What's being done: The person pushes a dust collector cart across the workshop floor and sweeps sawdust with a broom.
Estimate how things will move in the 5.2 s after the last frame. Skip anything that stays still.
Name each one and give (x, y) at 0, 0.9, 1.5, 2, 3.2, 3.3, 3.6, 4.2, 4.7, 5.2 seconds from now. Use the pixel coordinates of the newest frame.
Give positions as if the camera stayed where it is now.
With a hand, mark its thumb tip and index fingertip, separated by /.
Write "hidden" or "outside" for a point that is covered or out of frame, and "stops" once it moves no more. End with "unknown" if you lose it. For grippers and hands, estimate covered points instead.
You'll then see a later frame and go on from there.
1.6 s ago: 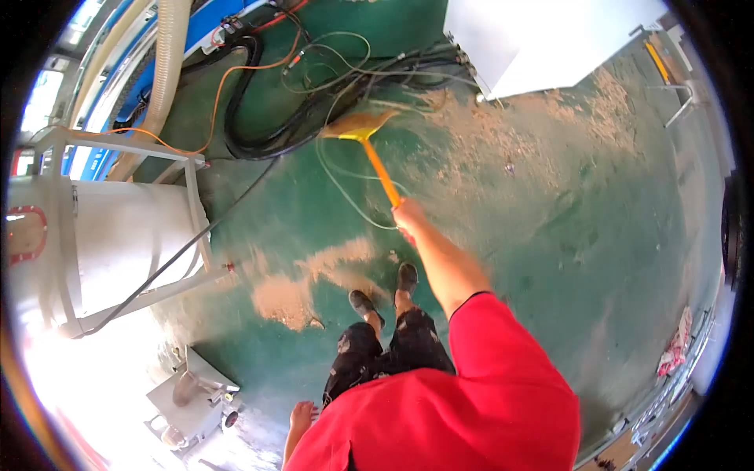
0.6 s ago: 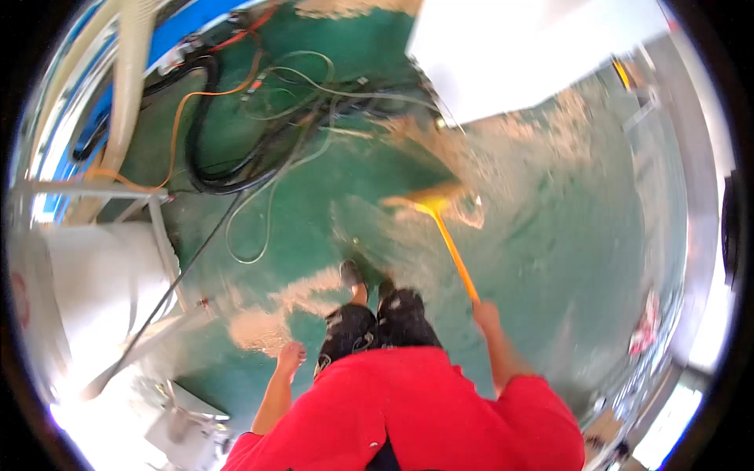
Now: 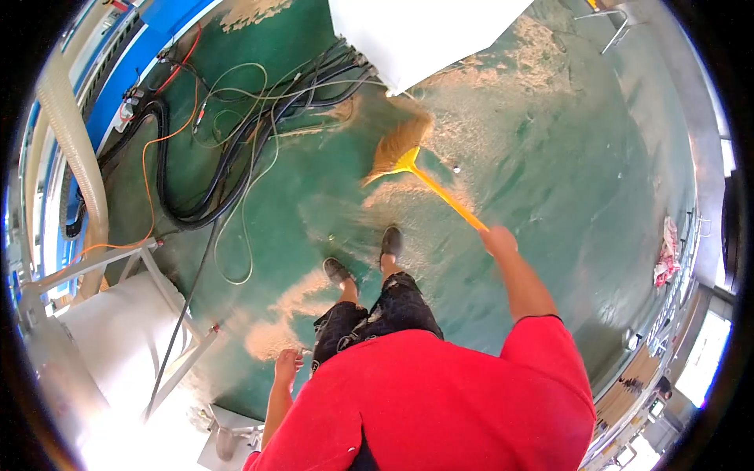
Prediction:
yellow-handled broom: (418, 172) (471, 174) (470, 221) (302, 278) (343, 306) (365, 330) (349, 378) (250, 415) (218, 423) (206, 430)
left hand: (294, 352)/(297, 352) (332, 339)/(334, 339) (328, 349)/(331, 350) (320, 405)/(323, 404) (368, 459)/(371, 457) (372, 457)/(375, 455) (368, 456)/(370, 453) outside/(344, 470) outside outside
right hand: (481, 229)/(490, 237) (532, 242)/(540, 253) (522, 282)/(531, 291) (379, 315)/(390, 314) (407, 329)/(416, 338) (432, 358)/(441, 368) (432, 405)/(443, 408) (289, 421)/(291, 423) (264, 441)/(264, 439) (233, 443)/(233, 443)

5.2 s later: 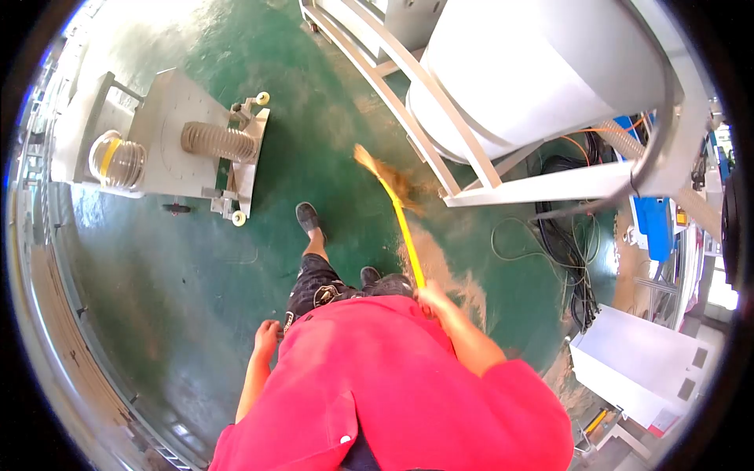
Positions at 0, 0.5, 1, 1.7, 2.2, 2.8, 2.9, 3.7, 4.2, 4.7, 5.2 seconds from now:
yellow-handled broom: (398, 208) (327, 61) (364, 142) (414, 200) (370, 200) (426, 297) (421, 299) (164, 302) (262, 322) (351, 395) (287, 441)
left hand: (277, 322)/(279, 323) (202, 230)/(207, 233) (217, 252)/(220, 257) (211, 257)/(213, 260) (229, 301)/(230, 299) (227, 290)/(229, 292) (227, 290)/(230, 292) (182, 364)/(186, 365) (204, 394)/(206, 393) (189, 372)/(193, 372) (183, 344)/(183, 345)
right hand: (415, 293)/(417, 295) (340, 110)/(351, 111) (382, 217)/(392, 210) (416, 271)/(420, 270) (394, 289)/(398, 275) (463, 354)/(465, 345) (463, 370)/(466, 355) (208, 320)/(218, 318) (318, 361)/(327, 375) (362, 451)/(370, 457) (269, 463)/(263, 464)

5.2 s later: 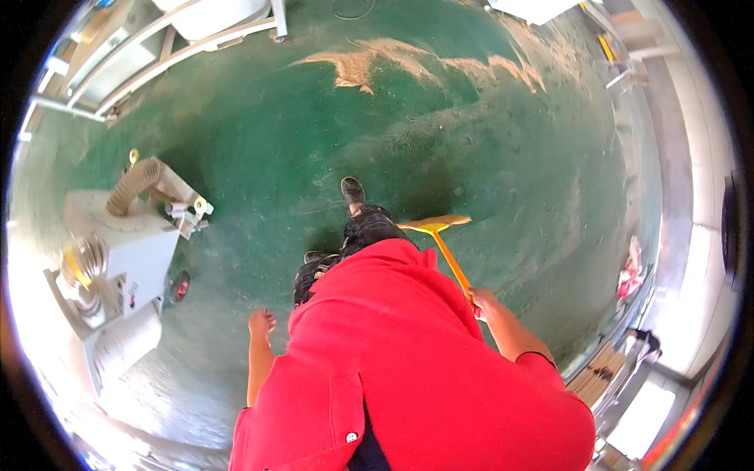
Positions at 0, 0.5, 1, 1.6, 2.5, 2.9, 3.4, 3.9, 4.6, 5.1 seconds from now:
yellow-handled broom: (438, 239) (415, 98) (477, 117) (511, 103) (570, 169) (571, 114) (578, 95) (597, 145) (580, 74) (556, 75)
left hand: (263, 309)/(267, 312) (290, 236)/(290, 240) (296, 207)/(295, 214) (388, 113)/(383, 120) (447, 64)/(442, 69) (496, 78)/(490, 83) (497, 68)/(492, 72) (528, 69)/(524, 72) (552, 107)/(548, 111) (524, 159)/(521, 163)
right hand: (468, 287)/(467, 296) (438, 153)/(440, 165) (512, 191)/(511, 205) (523, 138)/(526, 149) (578, 190)/(578, 195) (583, 140)/(582, 145) (600, 139)/(602, 146) (607, 160)/(608, 163) (605, 105)/(608, 111) (580, 98)/(584, 101)

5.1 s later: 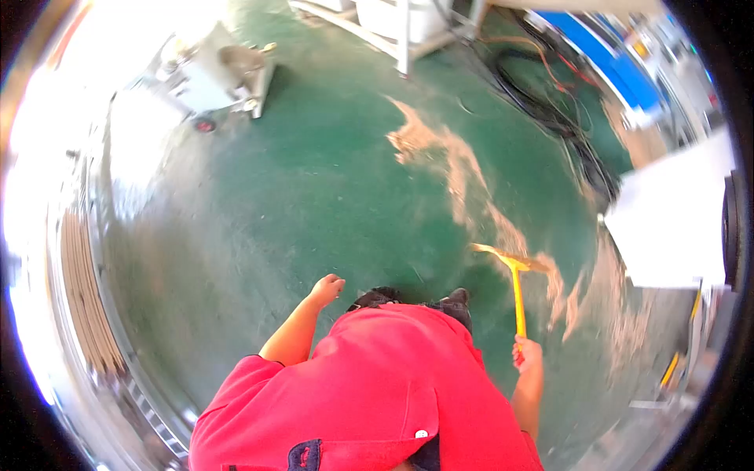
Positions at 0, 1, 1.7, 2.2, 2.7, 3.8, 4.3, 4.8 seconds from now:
yellow-handled broom: (516, 276) (151, 143) (123, 131) (98, 132) (93, 114) (136, 80) (154, 50) (161, 41)
left hand: (342, 280)/(342, 284) (243, 294)/(248, 296) (119, 168)/(121, 169) (103, 157)/(105, 157) (98, 126)/(100, 126) (118, 91)/(120, 92) (142, 55)/(143, 57) (171, 24)/(172, 26)
right hand: (517, 334)/(518, 342) (166, 142)/(168, 142) (131, 128)/(131, 128) (106, 125)/(107, 124) (97, 113)/(98, 113) (138, 77)/(140, 76) (150, 52)/(151, 53) (145, 51)/(144, 53)

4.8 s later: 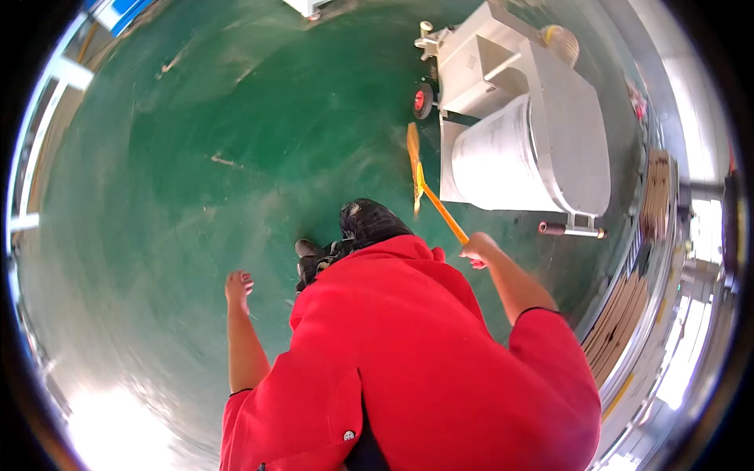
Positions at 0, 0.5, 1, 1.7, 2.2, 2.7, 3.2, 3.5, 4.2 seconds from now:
yellow-handled broom: (426, 190) (415, 159) (438, 119) (379, 61) outside (439, 9) (444, 15) (425, 19) outside
left hand: (240, 272)/(243, 272) (260, 120)/(260, 125) (227, 57)/(225, 63) outside/(269, 3) outside outside outside outside outside
right hand: (464, 254)/(466, 255) (379, 205)/(380, 214) (389, 125)/(388, 128) (315, 72)/(314, 79) outside outside (397, 4)/(393, 9) (378, 9)/(377, 18) outside

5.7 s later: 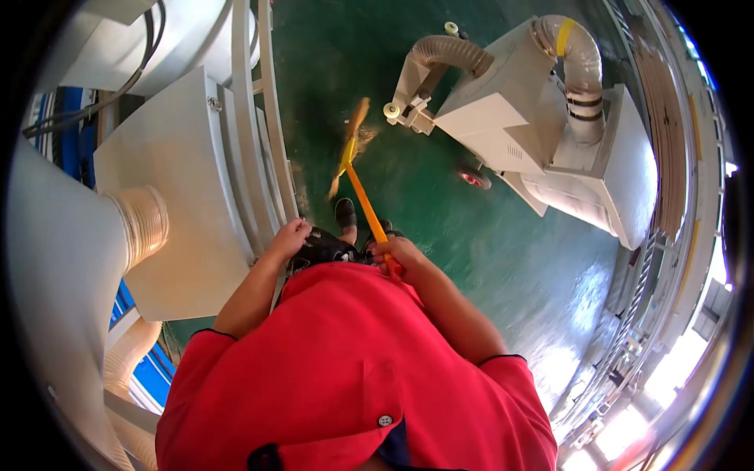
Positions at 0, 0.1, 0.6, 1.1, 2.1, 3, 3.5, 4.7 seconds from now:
yellow-handled broom: (351, 173) (345, 176) (352, 146) (383, 62) (374, 82) (347, 31) (435, 24) (571, 304)
left hand: (309, 226)/(308, 229) (308, 225)/(306, 228) (302, 208)/(303, 211) (330, 170)/(331, 172) (313, 132)/(315, 135) (308, 158)/(310, 160) (331, 133)/(330, 138) (501, 257)/(496, 258)
right hand: (374, 248)/(372, 248) (385, 253)/(389, 254) (401, 158)/(402, 155) (426, 94)/(419, 90) (417, 108)/(412, 104) (382, 49)/(383, 52) (443, 49)/(444, 54) (567, 337)/(561, 335)

